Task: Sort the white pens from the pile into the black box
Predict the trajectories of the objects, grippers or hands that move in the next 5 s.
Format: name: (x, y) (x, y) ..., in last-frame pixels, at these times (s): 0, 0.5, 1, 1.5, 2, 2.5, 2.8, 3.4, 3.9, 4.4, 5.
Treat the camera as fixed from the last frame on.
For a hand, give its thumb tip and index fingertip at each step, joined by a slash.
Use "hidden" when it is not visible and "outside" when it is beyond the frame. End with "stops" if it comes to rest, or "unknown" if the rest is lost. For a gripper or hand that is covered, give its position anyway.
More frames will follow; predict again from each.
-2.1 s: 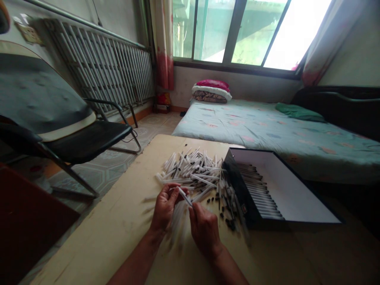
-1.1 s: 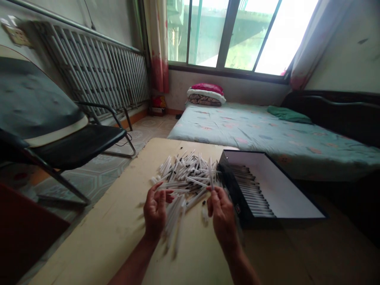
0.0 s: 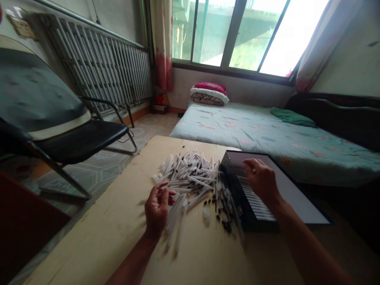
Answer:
white pen: hidden hidden (185, 195) (177, 191) (165, 187) (172, 190) (177, 193) (178, 192) (172, 190) (177, 193) (179, 194)
thin pen refill: hidden hidden hidden hidden (198, 185) (202, 206) (193, 201) hidden hidden hidden hidden
left hand: (169, 190)/(168, 184) (174, 193)/(173, 186) (180, 198)/(184, 191) (173, 191)/(171, 189) (169, 187)/(167, 187) (172, 190)/(171, 190) (177, 193)/(177, 191) (173, 191)/(172, 190) (176, 191)/(173, 191) (182, 195)/(180, 193) (184, 196)/(181, 194)
right hand: (245, 166)/(242, 165) (213, 188)/(208, 190) (198, 196)/(194, 196) (194, 192)/(192, 192) (201, 189)/(200, 191) (202, 207)/(201, 207) (192, 204)/(191, 202) (203, 195)/(200, 196) (195, 199)/(194, 199) (195, 204)/(195, 202) (196, 204)/(194, 206)

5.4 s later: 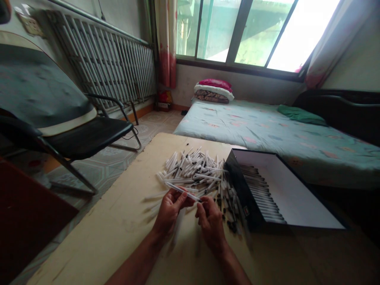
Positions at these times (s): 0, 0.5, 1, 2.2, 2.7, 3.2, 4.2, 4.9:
white pen: (184, 192) (185, 192) (186, 194) (188, 195) (228, 181) (259, 184) (226, 194) (225, 194)
bunch of loose pen parts: (231, 206) (231, 206) (231, 206) (231, 206) hidden hidden (205, 187) (208, 185)
left hand: (189, 194)/(186, 192) (189, 194)/(186, 192) (190, 195)/(187, 192) (193, 197)/(190, 194) (215, 228)/(223, 218) unknown
right hand: (200, 204)/(198, 206) (202, 204)/(199, 211) (203, 204)/(200, 212) (202, 205)/(199, 202) (232, 197)/(226, 192) (261, 202)/(254, 195) (228, 202)/(225, 202) (227, 202)/(223, 202)

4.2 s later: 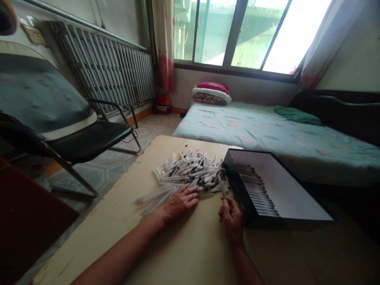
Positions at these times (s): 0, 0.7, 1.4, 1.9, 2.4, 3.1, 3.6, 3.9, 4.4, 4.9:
white pen: (223, 192) (222, 192) (197, 206) (193, 206) (191, 206) (192, 205) (191, 205) (220, 190) (250, 178) hidden
left hand: (194, 204)/(199, 204) (197, 196)/(202, 191) (176, 189)/(180, 191) (180, 191)/(184, 191) (186, 193)/(188, 191) (189, 194)/(189, 194) (188, 193)/(189, 191) (187, 199)/(185, 188) stops
right hand: (224, 200)/(222, 200) (223, 199)/(220, 200) (204, 216)/(200, 214) (201, 218)/(198, 217) (197, 218)/(193, 216) (197, 217)/(191, 221) (197, 211)/(190, 221) (226, 204)/(218, 200) (262, 181)/(259, 185) (257, 172)/(255, 172)

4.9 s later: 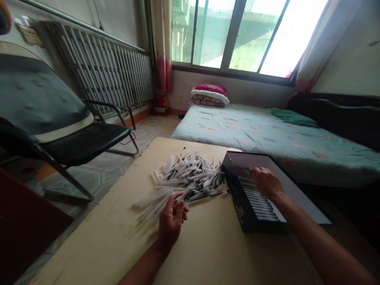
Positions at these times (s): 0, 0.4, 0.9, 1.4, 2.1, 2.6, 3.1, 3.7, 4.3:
white pen: hidden hidden hidden (182, 204) (170, 195) (170, 194) (173, 196) (169, 194) (169, 194)
thin pen refill: hidden hidden hidden hidden hidden (198, 209) (183, 201) hidden hidden
left hand: (183, 203)/(183, 195) (172, 199)/(172, 191) (177, 201)/(178, 195) (182, 199)/(185, 200) (173, 193)/(173, 195) (170, 194)/(171, 193) (172, 196)/(174, 194) (169, 194)/(170, 193) (170, 193)/(171, 193)
right hand: (256, 174)/(253, 175) (218, 190)/(213, 188) (210, 192)/(204, 189) (193, 223)/(190, 216) (196, 189)/(193, 192) (213, 222)/(211, 217) (197, 212)/(191, 204) (192, 201)/(190, 201) (191, 197)/(190, 199)

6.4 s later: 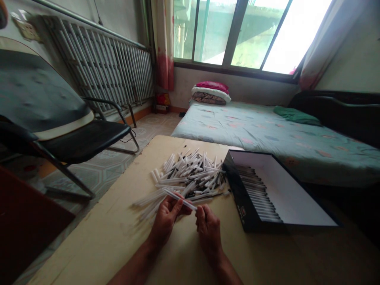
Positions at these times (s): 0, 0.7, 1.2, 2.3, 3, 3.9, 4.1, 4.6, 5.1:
white pen: (180, 199) (179, 198) (179, 199) (180, 198) (180, 199) (205, 195) (204, 195) (195, 200) (180, 206)
left hand: (185, 201)/(182, 200) (182, 198)/(179, 197) (183, 199)/(180, 197) (183, 198)/(180, 197) (183, 198)/(179, 197) (185, 214)/(185, 213) (185, 215)/(187, 214) (179, 196)/(178, 190) (172, 192)/(172, 188)
right hand: (200, 208)/(196, 219) (197, 210)/(194, 213) (197, 209)/(194, 218) (196, 210)/(193, 210) (197, 210)/(193, 217) (206, 205)/(201, 205) (206, 205)/(201, 205) (199, 213)/(193, 210) (189, 222)/(184, 222)

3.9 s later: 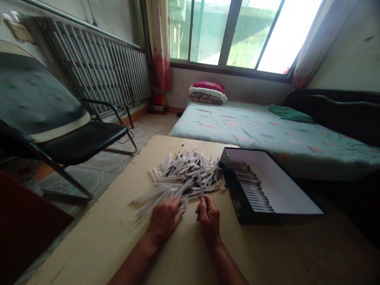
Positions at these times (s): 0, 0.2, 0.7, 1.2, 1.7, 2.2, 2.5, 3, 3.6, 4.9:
white pen: (201, 191) (201, 190) (191, 196) (178, 201) (180, 203) (178, 203) (179, 204) (246, 163) (244, 178) hidden
left hand: (182, 209)/(182, 208) (182, 211)/(184, 210) (176, 192)/(175, 187) (169, 188)/(170, 185) (172, 191)/(173, 191) (173, 190)/(174, 191) (173, 191)/(175, 190) (164, 189)/(164, 184) (164, 189)/(164, 184) (178, 197)/(179, 194)
right hand: (202, 199)/(198, 201) (202, 200)/(198, 201) (195, 207)/(190, 205) (186, 216)/(182, 217) (185, 214)/(182, 220) (184, 209)/(181, 222) (185, 208)/(181, 221) (248, 177)/(243, 174) (254, 179)/(252, 182) (209, 200)/(205, 199)

